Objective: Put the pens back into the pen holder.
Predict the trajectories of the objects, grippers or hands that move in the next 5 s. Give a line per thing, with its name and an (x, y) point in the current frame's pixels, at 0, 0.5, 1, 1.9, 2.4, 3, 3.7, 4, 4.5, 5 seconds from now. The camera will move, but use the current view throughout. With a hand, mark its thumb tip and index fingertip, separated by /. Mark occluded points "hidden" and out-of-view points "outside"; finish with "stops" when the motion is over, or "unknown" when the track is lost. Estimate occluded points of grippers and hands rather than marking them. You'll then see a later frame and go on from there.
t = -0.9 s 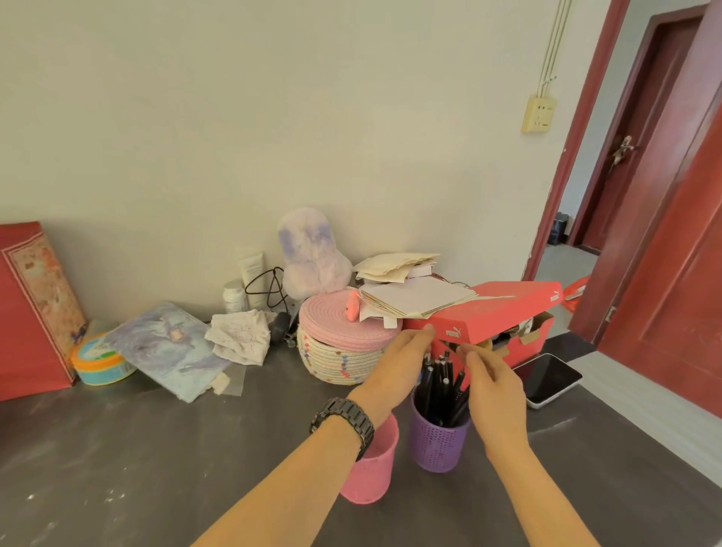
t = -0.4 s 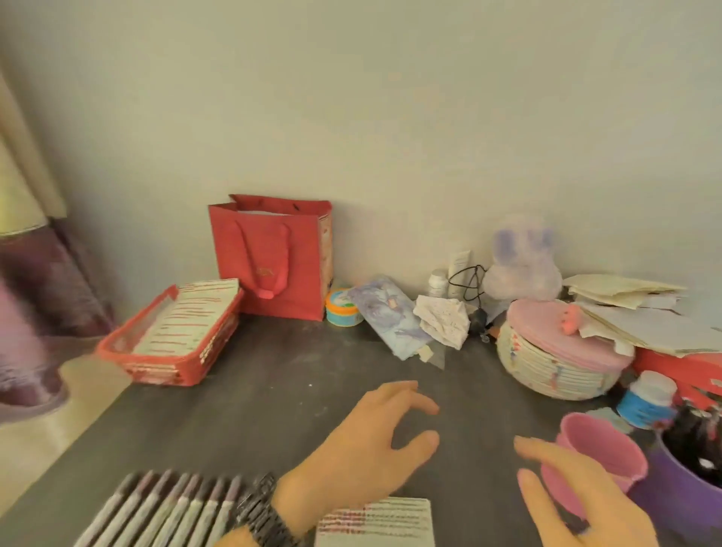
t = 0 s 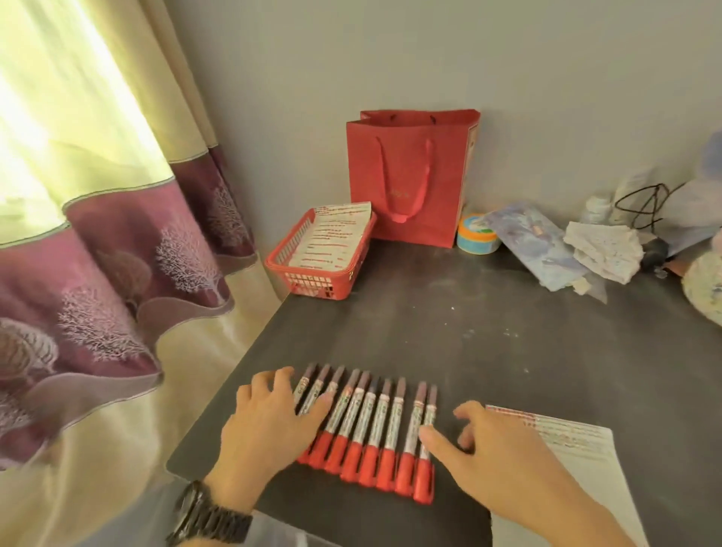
bunch of red-capped markers: (329, 415) (324, 423) (311, 428) (349, 385) (531, 322) outside outside outside hidden hidden
bunch of red-capped markers: (397, 436) (381, 438) (390, 443) (436, 385) outside outside outside outside outside outside
left hand: (330, 390)/(295, 364) (353, 402)/(300, 385) (347, 413)/(311, 388) (372, 375)/(357, 363) (552, 303)/(566, 323) outside outside outside outside/(694, 363) outside/(695, 361)
right hand: (418, 427)/(446, 415) (347, 404)/(408, 384) (351, 416)/(387, 379) (410, 351)/(417, 367) outside outside outside outside outside outside

